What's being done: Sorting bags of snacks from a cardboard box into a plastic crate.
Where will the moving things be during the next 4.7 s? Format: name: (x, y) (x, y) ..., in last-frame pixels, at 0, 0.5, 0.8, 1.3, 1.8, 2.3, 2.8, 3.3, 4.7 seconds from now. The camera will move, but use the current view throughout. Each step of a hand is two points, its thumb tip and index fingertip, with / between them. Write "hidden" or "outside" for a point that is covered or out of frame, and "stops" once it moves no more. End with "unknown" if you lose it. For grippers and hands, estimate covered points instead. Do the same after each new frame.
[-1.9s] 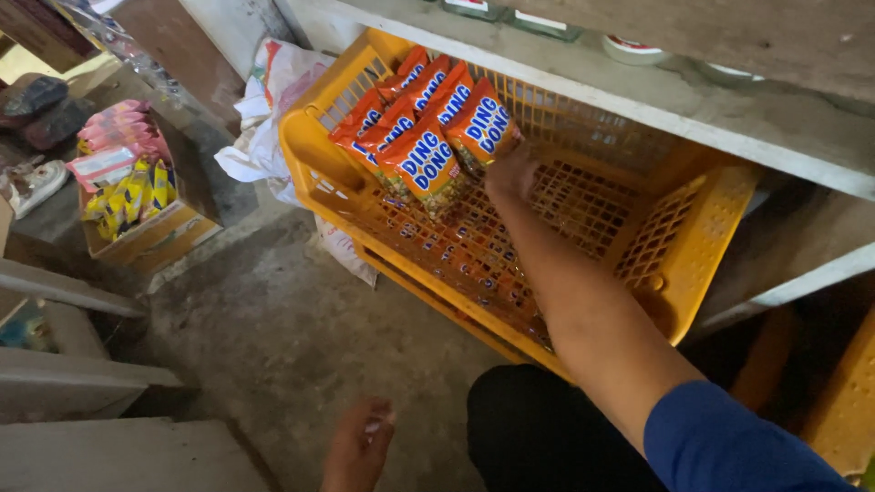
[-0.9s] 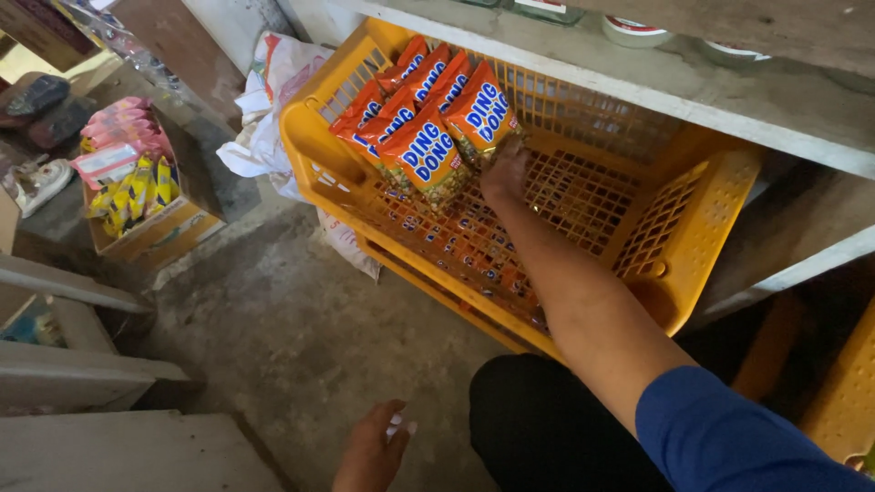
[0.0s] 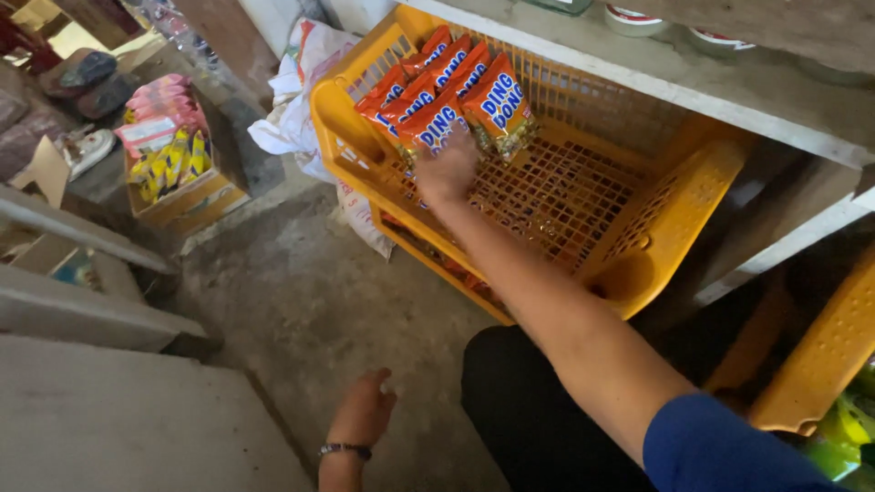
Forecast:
left hand: (387, 399)/(387, 375) (377, 399)/(377, 398) (357, 434)/(349, 410) (349, 455)/(341, 440) (300, 475)/(298, 471) outside outside outside outside
right hand: (421, 142)/(458, 124) (334, 373)/(329, 355) (376, 382)/(381, 385) (380, 392)/(382, 392) (388, 416)/(394, 407) (401, 418)/(400, 403) (409, 420)/(397, 398) (394, 435)/(388, 422) (377, 444)/(366, 436)

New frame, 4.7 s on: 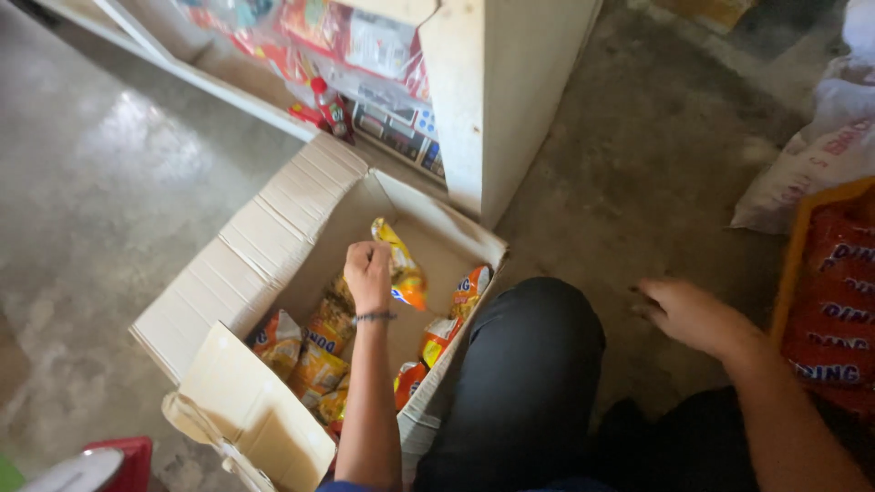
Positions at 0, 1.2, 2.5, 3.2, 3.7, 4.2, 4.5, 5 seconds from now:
orange Ding Dong snack bag: (399, 262) (796, 184) (750, 171) (783, 181) (800, 198) (794, 215) (777, 214) (777, 262)
left hand: (382, 248)/(384, 253) (809, 155)/(814, 173) (753, 127)/(758, 129) (705, 147)/(702, 162) (741, 148)/(738, 152) (743, 140)/(750, 144) (713, 146)/(714, 155) (788, 290)/(784, 222)
right hand: (645, 316)/(637, 298) (797, 232)/(805, 214) (804, 216)/(769, 212) outside outside outside outside (857, 225)/(841, 217)

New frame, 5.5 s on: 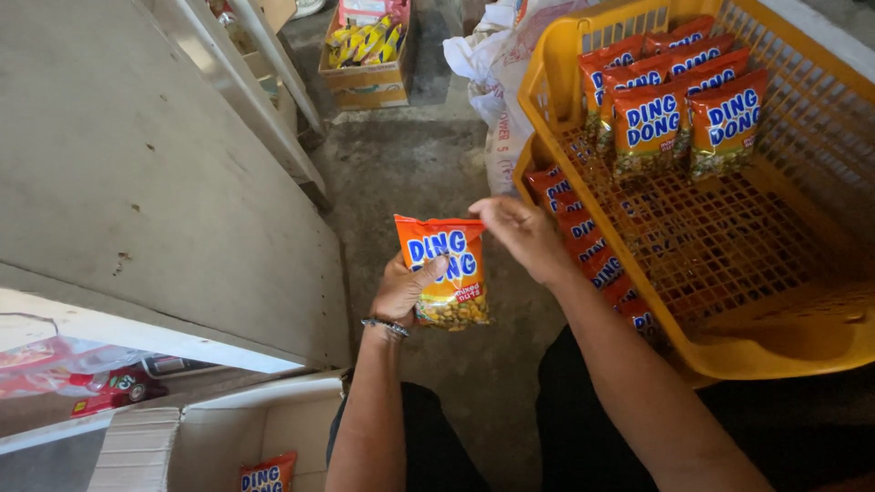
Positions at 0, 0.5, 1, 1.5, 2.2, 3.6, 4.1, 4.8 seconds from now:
orange Ding Dong snack bag: (444, 271) (459, 266) (470, 274) (463, 270) (464, 270) (429, 255) (396, 247) (408, 250)
left hand: (449, 265)/(438, 255) (468, 280)/(453, 255) (446, 252)/(437, 251) (415, 239)/(425, 251) (413, 239)/(427, 252) (386, 238)/(394, 238) (326, 236)/(341, 248) (341, 238)/(353, 244)
right hand: (485, 213)/(474, 205) (486, 211)/(481, 218) (480, 221)/(477, 226) (473, 215)/(472, 230) (478, 213)/(476, 236) (497, 197)/(479, 211) (454, 242)/(455, 222) (464, 229)/(467, 220)

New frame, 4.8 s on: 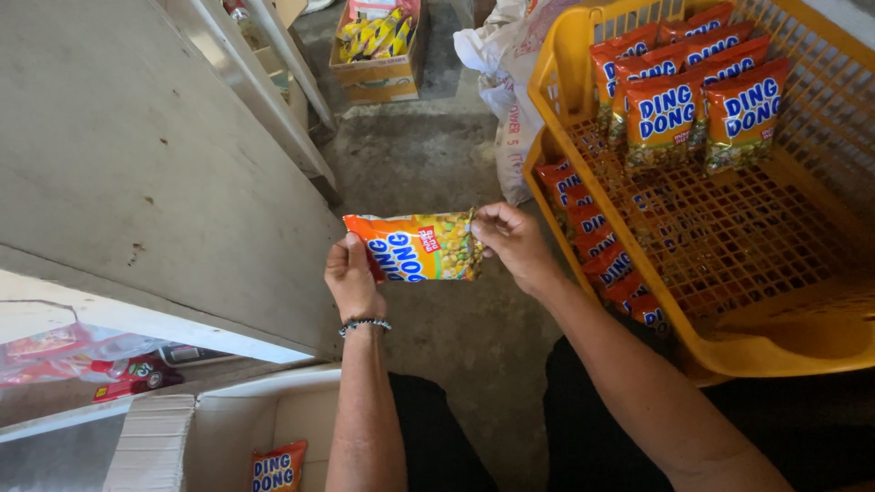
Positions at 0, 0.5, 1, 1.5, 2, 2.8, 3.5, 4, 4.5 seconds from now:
orange Ding Dong snack bag: (414, 247) (427, 253) (421, 252) (434, 246) (444, 213) (416, 217) (399, 228) (414, 245) (408, 237)
left hand: (347, 235)/(359, 241) (350, 230)/(370, 233) (347, 241)/(363, 250) (361, 230)/(372, 240) (393, 234)/(402, 235) (354, 229)/(385, 217) (328, 243)/(348, 233) (343, 247)/(359, 243) (377, 222)/(384, 219)
right hand: (470, 227)/(473, 218) (479, 217)/(482, 213) (471, 231)/(469, 228) (485, 219)/(484, 218) (507, 196)/(510, 205) (481, 228)/(485, 234) (446, 264)/(455, 267) (458, 267)/(463, 272) (430, 293)/(431, 284)

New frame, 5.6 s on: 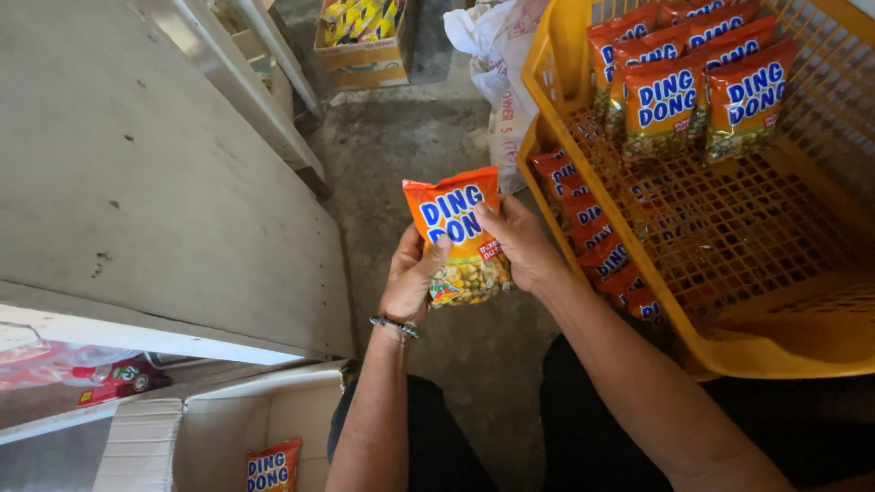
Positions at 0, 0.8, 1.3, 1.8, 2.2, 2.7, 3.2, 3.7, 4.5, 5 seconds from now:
orange Ding Dong snack bag: (459, 236) (377, 219) (378, 217) (386, 198) (499, 62) (653, 70) (645, 115) (657, 114) (661, 109) (648, 121)
left hand: (449, 240)/(441, 222) (384, 246)/(366, 224) (395, 241)/(378, 225) (410, 241)/(383, 213) (463, 254)/(425, 204) (507, 257)/(506, 242) (521, 267)/(520, 253) (517, 271)/(515, 254) (509, 281)/(509, 265) (476, 277)/(481, 261)
right hand: (476, 210)/(481, 204) (444, 241)/(452, 221) (440, 252)/(434, 245) (452, 236)/(448, 233) (547, 129)/(547, 121) (652, 131)/(651, 125) (666, 170)/(657, 161) (661, 154)/(669, 157) (640, 158)/(699, 128) (563, 129)/(563, 122)

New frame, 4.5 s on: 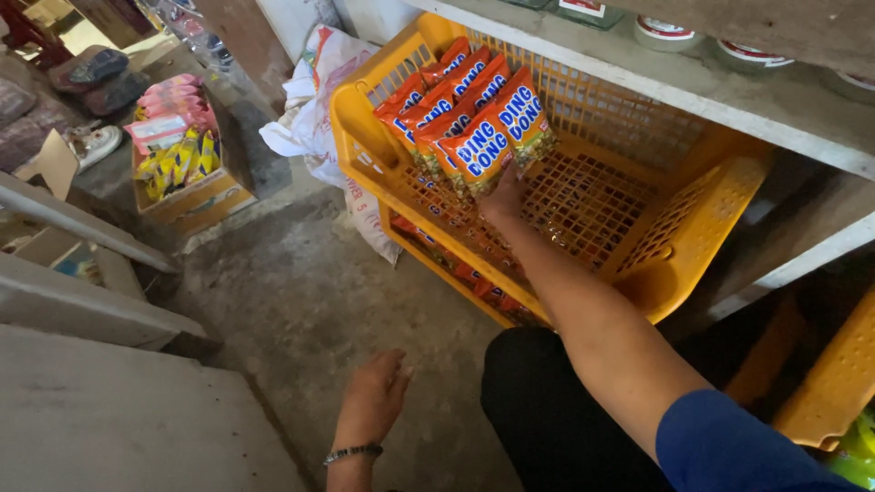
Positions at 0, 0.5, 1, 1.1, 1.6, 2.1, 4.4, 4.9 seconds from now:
orange Ding Dong snack bag: (480, 153) (469, 172) stops
left hand: (406, 375)/(402, 358) (376, 384)/(376, 364) (346, 415)/(345, 412) (339, 414)/(339, 422) (260, 490)/(254, 468) outside unknown
right hand: (483, 199)/(514, 157) (388, 219)/(384, 213) (339, 398)/(344, 394) (329, 394)/(322, 393) (358, 400)/(355, 408) (378, 416)/(359, 409) (356, 454)/(371, 453) (369, 446)/(370, 448)

